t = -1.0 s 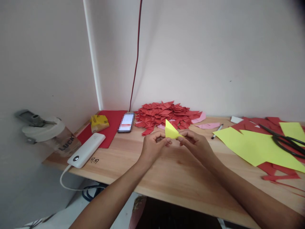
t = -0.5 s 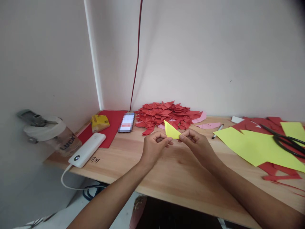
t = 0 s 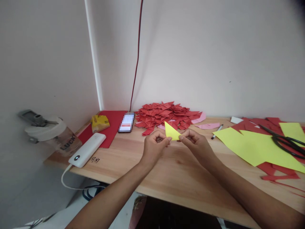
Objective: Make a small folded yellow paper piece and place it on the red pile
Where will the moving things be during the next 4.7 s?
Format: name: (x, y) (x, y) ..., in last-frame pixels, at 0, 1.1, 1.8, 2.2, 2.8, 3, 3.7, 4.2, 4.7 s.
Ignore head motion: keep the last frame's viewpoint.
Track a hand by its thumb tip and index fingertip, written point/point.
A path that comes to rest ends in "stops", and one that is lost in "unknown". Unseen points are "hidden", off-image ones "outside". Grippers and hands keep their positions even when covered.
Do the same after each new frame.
small folded yellow paper: (171, 132) (170, 132) (171, 132) (170, 132) (170, 132) (170, 132) (174, 137) (181, 145) (182, 148)
left hand: (172, 138)/(167, 142) (171, 137)/(167, 141) (171, 137)/(167, 141) (171, 136)/(162, 132) (172, 137)/(166, 135) (170, 137)/(165, 135) (175, 143)/(170, 137) (179, 148)/(175, 151) (176, 149)/(170, 155)
right hand: (179, 137)/(182, 141) (179, 136)/(182, 140) (179, 136)/(183, 141) (179, 136)/(183, 141) (179, 137)/(183, 140) (179, 136)/(182, 139) (177, 140)/(176, 139) (177, 139)/(183, 144) (175, 142)/(181, 146)

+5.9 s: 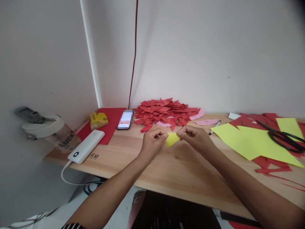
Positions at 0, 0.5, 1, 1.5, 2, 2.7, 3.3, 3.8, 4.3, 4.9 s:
small folded yellow paper: (172, 139) (164, 135) (171, 142) (174, 145) (179, 140) (176, 146) (171, 147) (170, 141) (172, 142) (179, 140)
left hand: (168, 134)/(168, 138) (161, 130)/(160, 135) (173, 138)/(170, 140) (175, 140)/(174, 143) (172, 141)/(170, 147) (174, 141)/(172, 145) (171, 138)/(170, 144) (166, 133)/(164, 140) (172, 137)/(170, 142) (173, 141)/(168, 148)

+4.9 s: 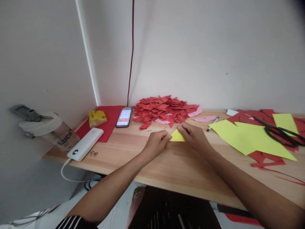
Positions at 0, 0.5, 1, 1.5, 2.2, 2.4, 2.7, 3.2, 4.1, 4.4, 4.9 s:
small folded yellow paper: (177, 136) (178, 137) (172, 144) (169, 138) (169, 138) (169, 141) (172, 140) (177, 136) (174, 143) (170, 137) (169, 135)
left hand: (171, 137)/(166, 145) (173, 138)/(167, 146) (173, 135)/(169, 141) (168, 131)/(165, 137) (168, 131)/(163, 136) (170, 133)/(167, 139) (171, 134)/(168, 140) (171, 136)/(167, 143) (174, 136)/(167, 142) (169, 132)/(164, 138) (166, 129)/(161, 137)
right hand: (179, 127)/(184, 134) (177, 128)/(188, 135) (172, 133)/(181, 140) (172, 134)/(180, 141) (173, 133)/(177, 140) (171, 134)/(175, 140) (173, 133)/(177, 138) (178, 127)/(186, 135) (172, 133)/(182, 140) (173, 132)/(182, 140) (174, 131)/(184, 141)

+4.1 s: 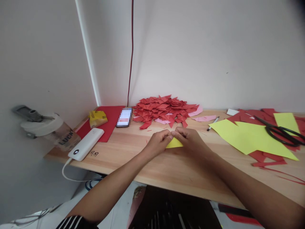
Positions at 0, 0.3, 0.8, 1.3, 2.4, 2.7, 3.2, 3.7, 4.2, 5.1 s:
small folded yellow paper: (174, 143) (170, 137) (169, 135) (169, 133) (173, 143) (170, 145) (166, 136) (166, 136) (172, 140) (178, 134)
left hand: (174, 136)/(167, 142) (169, 131)/(164, 138) (166, 129)/(162, 137) (164, 128)/(161, 134) (171, 134)/(167, 141) (172, 131)/(165, 139) (164, 127)/(162, 134) (162, 126)/(157, 134) (171, 133)/(167, 140) (171, 134)/(164, 143)
right hand: (172, 133)/(182, 139) (173, 132)/(183, 140) (174, 130)/(184, 141) (178, 125)/(180, 136) (173, 134)/(175, 138) (172, 135)/(176, 139) (173, 133)/(177, 138) (177, 127)/(180, 137) (173, 133)/(176, 137) (180, 125)/(184, 132)

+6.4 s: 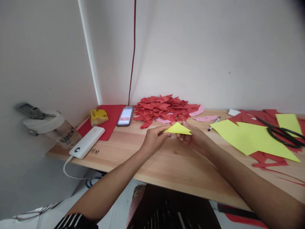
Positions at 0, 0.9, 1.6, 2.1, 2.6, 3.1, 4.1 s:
small folded yellow paper: (177, 129) (180, 134) (167, 130) (166, 128) (169, 135) stops
left hand: (170, 134)/(173, 125) (179, 142)/(178, 134) (168, 134)/(168, 135) (169, 132)/(168, 132) (161, 136)/(164, 138) (167, 141)/(164, 143) (166, 143)/(168, 143)
right hand: (181, 121)/(177, 131) (178, 135)/(177, 130) (175, 133)/(170, 128) (173, 137)/(168, 134) (173, 140)/(169, 141) (172, 139)/(172, 142) (173, 136)/(177, 140)

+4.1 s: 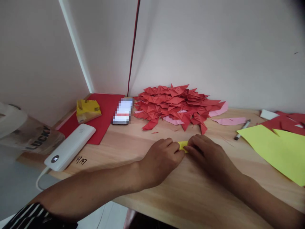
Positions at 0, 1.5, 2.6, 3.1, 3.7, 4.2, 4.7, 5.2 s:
left hand: (177, 155)/(180, 155) (177, 153)/(176, 156) (176, 157)/(181, 153) (171, 159)/(176, 156) (172, 160)/(175, 156) (174, 160)/(176, 155) (169, 162)/(176, 154) (169, 165)/(175, 155)
right hand: (187, 145)/(192, 151) (187, 146)/(192, 151) (195, 159)/(184, 155) (193, 164)/(190, 159) (181, 175)/(183, 156) (181, 176)/(178, 152) (182, 174)/(186, 153) (177, 176)/(177, 154)

